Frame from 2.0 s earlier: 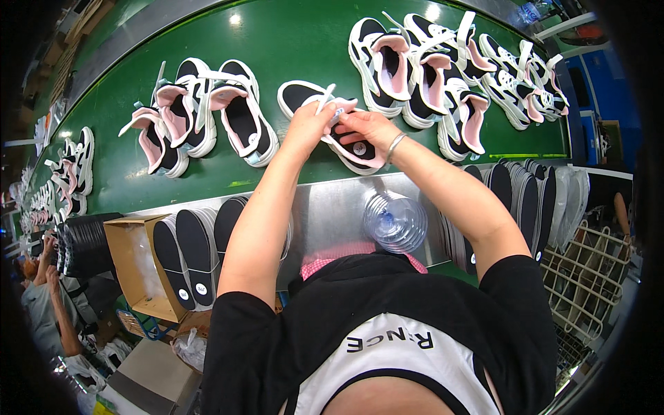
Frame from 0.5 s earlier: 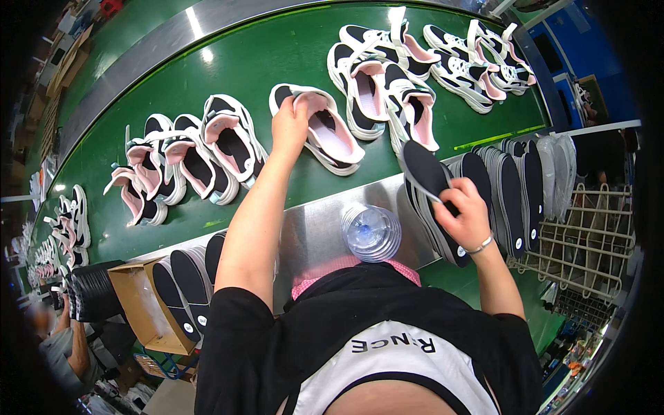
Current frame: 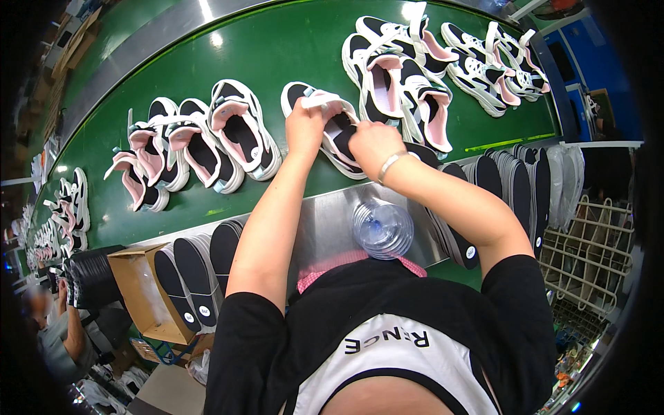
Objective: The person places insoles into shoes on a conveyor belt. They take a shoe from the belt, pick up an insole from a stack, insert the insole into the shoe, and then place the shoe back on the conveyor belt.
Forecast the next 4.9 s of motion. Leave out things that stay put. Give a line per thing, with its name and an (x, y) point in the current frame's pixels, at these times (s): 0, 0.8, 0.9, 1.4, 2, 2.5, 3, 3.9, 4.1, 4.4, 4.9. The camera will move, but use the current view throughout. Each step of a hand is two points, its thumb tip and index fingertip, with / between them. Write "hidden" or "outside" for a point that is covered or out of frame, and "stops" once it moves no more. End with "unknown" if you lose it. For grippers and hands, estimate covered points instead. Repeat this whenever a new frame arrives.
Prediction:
black and white sneaker with pink lining: (325, 128) (322, 132) (322, 133) (325, 134) (326, 132) (324, 133) (325, 133) (322, 132) (295, 126) (298, 121) (298, 121)
black and white sneaker with pink lining: (376, 81) (376, 81) (376, 81) (376, 81) (376, 81) (376, 81) (376, 81) (376, 81) (376, 81) (374, 83) (374, 113)
black insole with size sticker: (358, 140) (352, 142) (349, 139) (350, 142) (339, 129) (338, 130) (341, 139) (329, 136) (298, 133) (308, 131) (308, 131)
left hand: (319, 99)/(317, 103) (325, 114)/(315, 111) (327, 122)/(316, 111) (320, 133)/(312, 113) (324, 132)/(312, 115) (325, 138)/(309, 117) (324, 133)/(312, 117) (295, 106)/(294, 105) (259, 98)/(244, 88) (386, 130)/(384, 110) (377, 101)/(354, 80)
right hand: (366, 146)/(366, 141) (352, 161)/(351, 157) (348, 150)/(347, 146) (375, 166)/(374, 158) (346, 164)/(347, 157) (343, 158)/(346, 156) (366, 180)/(365, 173) (416, 174)/(414, 176) (436, 225)/(428, 217) (484, 191)/(488, 179) (504, 210)/(516, 201)

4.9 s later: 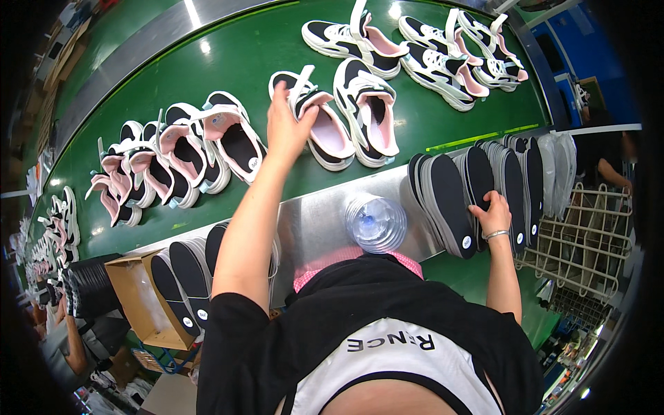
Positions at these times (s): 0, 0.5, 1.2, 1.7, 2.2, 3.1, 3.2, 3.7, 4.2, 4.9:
black and white sneaker with pink lining: (313, 121) (313, 133) (305, 136) (305, 135) (305, 135) (309, 135) (309, 135) (308, 136) (299, 127) (289, 118)
black insole with size sticker: (479, 185) (446, 186) (334, 145) (318, 135) (318, 135) (330, 149) (331, 151) (315, 143) (303, 127) (286, 128)
left hand: (313, 110)/(288, 91) (298, 109)/(295, 114) (293, 114)/(289, 118) (293, 119)/(287, 122) (292, 116)/(287, 120) (309, 117)/(323, 113) (313, 116)/(327, 113) (284, 114)/(288, 113) (310, 149)/(312, 142) (294, 125)/(297, 118)
right hand: (474, 211)/(488, 200) (439, 183)/(443, 192) (361, 172)/(361, 161) (325, 153)/(324, 152) (325, 154)/(326, 150) (317, 122)/(314, 131) (317, 121)/(315, 131) (401, 174)/(397, 176) (431, 206)/(428, 201) (470, 211)/(486, 188)

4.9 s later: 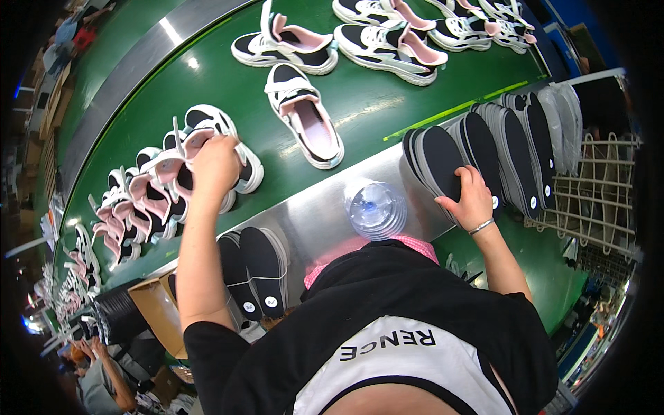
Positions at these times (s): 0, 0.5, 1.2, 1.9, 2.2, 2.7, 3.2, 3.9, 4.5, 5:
black and white sneaker with pink lining: (304, 115) (297, 126) (287, 131) (285, 133) (287, 134) (288, 135) (289, 133) (293, 133) (266, 124) (266, 124)
black and white sneaker with pink lining: (285, 49) (285, 49) (285, 49) (285, 49) (285, 49) (285, 49) (285, 49) (285, 49) (285, 49) (324, 89)
black insole with size sticker: (444, 166) (388, 152) (314, 135) (299, 132) (299, 129) (301, 130) (307, 136) (311, 145) (283, 139) (259, 134)
left hand: (232, 153)/(235, 145) (284, 98)/(280, 98) (287, 109)/(279, 113) (285, 136)/(275, 118) (285, 140)/(270, 122) (285, 140)/(267, 122) (286, 139)/(275, 122) (278, 117)/(288, 119) (294, 60)/(284, 37) (351, 124)/(349, 115)
right hand: (443, 200)/(459, 171) (407, 178)/(407, 168) (315, 148)/(316, 146) (306, 153)/(311, 152) (300, 152)/(307, 151) (294, 152)/(287, 133) (336, 168)/(333, 167) (295, 116)/(295, 123) (427, 199)/(420, 192) (498, 164)/(511, 154)

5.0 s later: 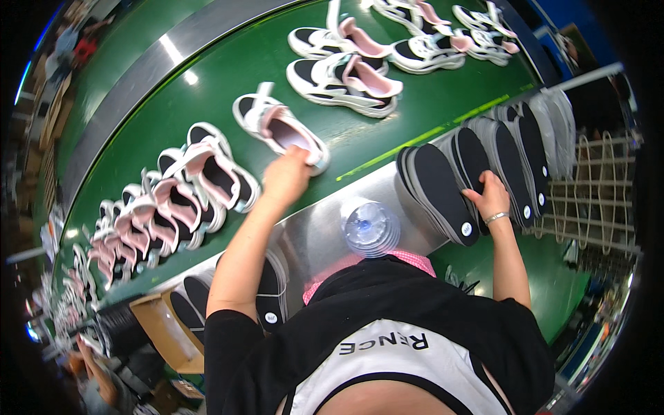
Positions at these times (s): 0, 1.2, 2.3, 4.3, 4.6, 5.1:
black and white sneaker with pink lining: (281, 130) (303, 148) (301, 148) (264, 144) stops
black and white sneaker with pink lining: (343, 86) (343, 86) (343, 86) (343, 86) (337, 90) (338, 110)
black insole with size sticker: (474, 166) (325, 157) (313, 145) hidden (260, 152) (260, 152)
black insole with size sticker: hidden hidden hidden (472, 169) (468, 162) (467, 154)
left hand: (306, 164)/(305, 154) (287, 134)/(274, 135) (288, 135)/(274, 135) (276, 101)/(269, 83) (377, 118)/(372, 106) (338, 105)/(321, 94)
right hand: (469, 193)/(484, 181) (364, 176)/(362, 165) (327, 166)/(327, 163) (416, 214)/(409, 207) (463, 184)/(469, 168) (471, 180)/(478, 164)

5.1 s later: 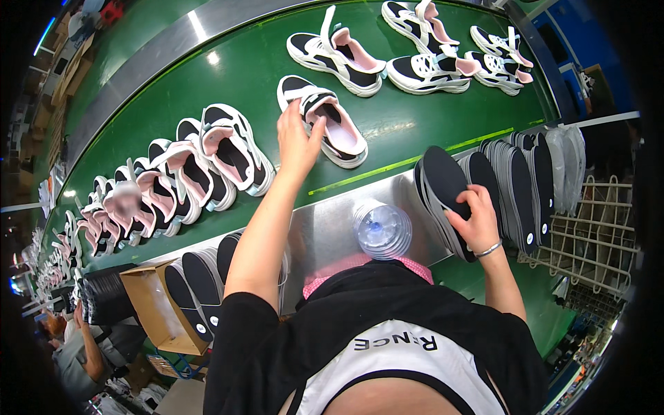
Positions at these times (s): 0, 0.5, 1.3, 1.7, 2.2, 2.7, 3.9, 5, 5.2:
black and white sneaker with pink lining: (323, 121) (315, 126) (319, 127) (321, 129) (323, 127) (328, 126) (295, 124) stops
black and white sneaker with pink lining: (336, 60) (336, 60) (336, 60) (336, 60) (336, 60) (336, 60) (338, 55) (365, 121) (365, 119)
black insole with size sticker: (449, 187) (329, 123) (333, 124) (333, 125) (334, 124) (342, 134) (310, 127) stops
black insole with size sticker: hidden hidden hidden hidden hidden hidden (513, 181) (401, 137) (389, 128)
left hand: (319, 118)/(304, 104) (303, 101)/(299, 102) (322, 131)/(308, 113) (321, 130)/(312, 115) (319, 128)/(310, 114) (320, 104)/(323, 109) (368, 84)/(362, 66) (363, 101)/(348, 96) (361, 100)/(346, 94)
right hand: (449, 215)/(460, 200) (343, 139)/(343, 134) (335, 144)/(341, 143) (333, 143)/(330, 135) (348, 154)/(342, 148) (339, 132)/(338, 138) (457, 208)/(452, 201) (398, 142)/(401, 142) (390, 141)/(391, 128)

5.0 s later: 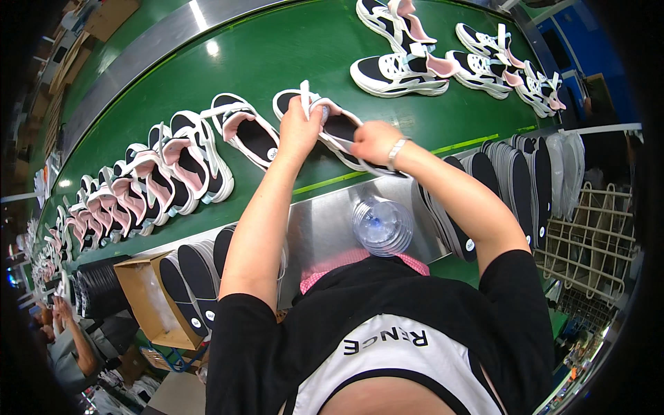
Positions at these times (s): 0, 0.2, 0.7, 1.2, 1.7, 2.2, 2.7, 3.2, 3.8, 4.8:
black and white sneaker with pink lining: (323, 128) (323, 126) (321, 125) (322, 129) (319, 130) (316, 129) (291, 116) stops
black and white sneaker with pink lining: (403, 74) (403, 74) (403, 74) (403, 74) (403, 74) (403, 74) (403, 74) (360, 98) (372, 104) (366, 113)
black and white sneaker with pink lining: (394, 23) (394, 23) (394, 23) (394, 23) (394, 23) (394, 23) (390, 23) (396, 74) (403, 81) (403, 81)
black insole with size sticker: (358, 145) (348, 135) (337, 127) (335, 128) (336, 134) (325, 135) (295, 120) (300, 127) stops
black insole with size sticker: hidden hidden hidden hidden hidden (482, 194) (482, 194) (482, 194) (481, 187) (387, 110)
left hand: (320, 107)/(307, 101) (319, 105)/(305, 100) (318, 107)/(303, 102) (317, 109)/(303, 107) (315, 108)/(300, 106) (296, 101)/(289, 93) (331, 136)/(327, 129) (374, 114)/(346, 99) (365, 75)/(358, 74) (374, 111)/(367, 96)
right hand: (356, 150)/(362, 149) (350, 149)/(352, 134) (351, 146)/(350, 144) (343, 149)/(347, 146) (359, 162)/(358, 159) (362, 138)/(357, 128) (422, 69)/(411, 37) (402, 114)/(410, 98) (470, 210)/(483, 197) (397, 124)/(399, 123)

